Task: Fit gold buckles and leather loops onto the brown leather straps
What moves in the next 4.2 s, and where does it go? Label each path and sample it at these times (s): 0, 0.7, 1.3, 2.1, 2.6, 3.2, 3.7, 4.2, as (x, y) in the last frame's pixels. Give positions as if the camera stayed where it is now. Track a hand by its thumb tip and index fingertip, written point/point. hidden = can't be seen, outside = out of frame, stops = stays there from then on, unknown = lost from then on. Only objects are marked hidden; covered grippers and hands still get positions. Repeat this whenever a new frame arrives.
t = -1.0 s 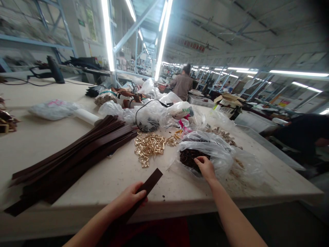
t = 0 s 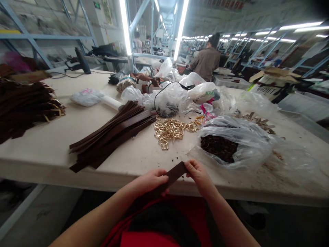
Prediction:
brown leather strap: (169, 179) (169, 182) (167, 175) (166, 172) (147, 185) (142, 174) (143, 175) (166, 169)
small brown leather loop: (185, 165) (178, 169) (175, 166) (169, 167) (161, 167) hidden hidden hidden
gold buckle: hidden hidden hidden hidden hidden (164, 143) (163, 143) (176, 160)
left hand: (169, 180)/(171, 181) (170, 183)/(171, 188) (168, 176)/(169, 181) (166, 176)/(167, 181) (161, 169)/(164, 171) (153, 156)/(155, 160) (154, 157)/(155, 161) (167, 170)/(165, 175)
right hand: (186, 162)/(186, 166) (179, 169)/(175, 164) (178, 166)/(176, 164) (174, 166)/(170, 167) (164, 166)/(161, 165) (165, 143)/(166, 142) (163, 141)/(166, 142) (178, 160)/(173, 156)

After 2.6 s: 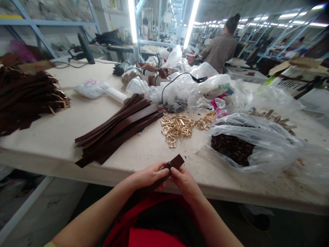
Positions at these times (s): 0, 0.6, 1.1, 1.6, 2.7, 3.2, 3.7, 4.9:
brown leather strap: (154, 186) (149, 173) (150, 174) (176, 170) (166, 188) (166, 189) (165, 188) (178, 176)
gold buckle: hidden (173, 141) (172, 141) (187, 161) (179, 175) (178, 175) (176, 174) (179, 167)
left hand: (170, 170)/(172, 170) (161, 155)/(163, 159) (162, 155)/(162, 160) (177, 172)/(174, 176) (183, 177)/(182, 180) (184, 176)/(181, 183) (180, 176)/(178, 184) (187, 173)/(182, 167)
right hand: (173, 166)/(169, 164) (174, 141)/(175, 140) (171, 138)/(174, 140) (190, 161)/(183, 156) (183, 170)/(177, 171) (184, 174)/(181, 172) (182, 176)/(178, 172) (192, 176)/(184, 171)

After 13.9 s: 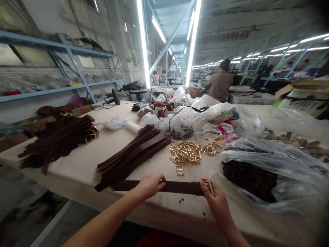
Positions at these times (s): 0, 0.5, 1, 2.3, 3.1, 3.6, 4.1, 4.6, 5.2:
brown leather strap: (166, 187) (160, 183) (165, 184) stops
brown leather strap: hidden hidden (129, 164) (185, 202) (185, 221) (186, 215) (186, 212) (161, 200) (156, 200)
small brown leather loop: hidden hidden hidden hidden (210, 194) (205, 198) (200, 198) hidden hidden
left hand: (164, 188)/(164, 186) (147, 151)/(147, 147) (142, 144)/(141, 143) (182, 210)/(187, 204) (194, 212)/(196, 211) (187, 216)/(194, 218) (186, 215)/(192, 203) (169, 184)/(169, 189) (164, 185)/(164, 187)
right hand: (204, 186)/(203, 183) (200, 196)/(199, 184) (202, 195)/(203, 182) (232, 173)/(233, 173) (211, 192)/(209, 191) (205, 195)/(199, 189) (199, 197)/(195, 193) (183, 171)/(186, 171) (179, 168)/(178, 168)

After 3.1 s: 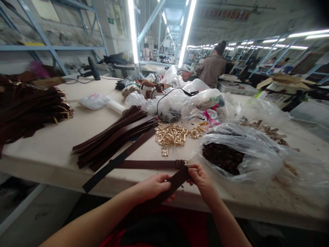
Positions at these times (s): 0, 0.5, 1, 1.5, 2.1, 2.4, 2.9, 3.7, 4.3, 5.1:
brown leather strap: (164, 194) (166, 189) (166, 187) (143, 178) (138, 179) (151, 181) (151, 194) (155, 198) (159, 193) (160, 188)
small brown leather loop: (189, 171) (184, 174) (179, 174) hidden hidden hidden hidden hidden hidden hidden
gold buckle: (164, 152) (164, 152) (164, 152) (165, 151) (162, 152) (166, 163) (162, 175) (161, 185) (164, 191) (163, 181)
left hand: (173, 186)/(175, 186) (166, 190)/(172, 191) (166, 189)/(172, 179) (152, 164)/(151, 169) (147, 165)/(146, 167) (156, 176)/(156, 177) (166, 183)/(167, 184) (164, 188)/(163, 192) (168, 198)/(165, 201) (166, 192)/(163, 195)
right hand: (190, 169)/(188, 168) (184, 172)/(180, 167) (179, 173)/(176, 170) (167, 151)/(169, 152) (163, 149)/(162, 149) (168, 159)/(164, 157) (165, 175)/(162, 173) (166, 185)/(167, 182) (169, 186)/(169, 184) (169, 192)/(164, 186)

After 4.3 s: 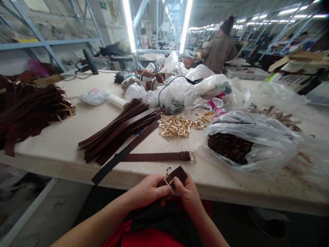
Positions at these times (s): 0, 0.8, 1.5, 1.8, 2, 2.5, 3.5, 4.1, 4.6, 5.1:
brown leather strap: (164, 184) (165, 180) (171, 177) (169, 175) (170, 170) (170, 168) (163, 175) (164, 180) (166, 183) (168, 188)
gold buckle: (169, 182) (169, 173) (169, 179) (167, 177) (166, 172) (167, 173) (168, 174) (167, 178) (170, 182) (181, 179)
small brown leather loop: hidden hidden (209, 140) (213, 141) (200, 148) (181, 164) (173, 173) (172, 182) (174, 185) hidden
left hand: (173, 189)/(171, 191) (172, 183)/(168, 185) (173, 181)/(172, 179) (171, 180)/(171, 179) (173, 175)/(172, 174) (171, 172)/(172, 168) (167, 179)/(172, 168) (167, 182)/(171, 168) (168, 185)/(169, 175) (170, 185)/(167, 189)
right hand: (175, 177)/(174, 175) (175, 183)/(170, 177) (211, 142)/(210, 142) (216, 142)/(214, 142) (200, 149)/(200, 146) (183, 164)/(180, 164) (172, 171)/(173, 170) (171, 181)/(167, 182) (172, 185)/(168, 183) (175, 180)/(183, 186)

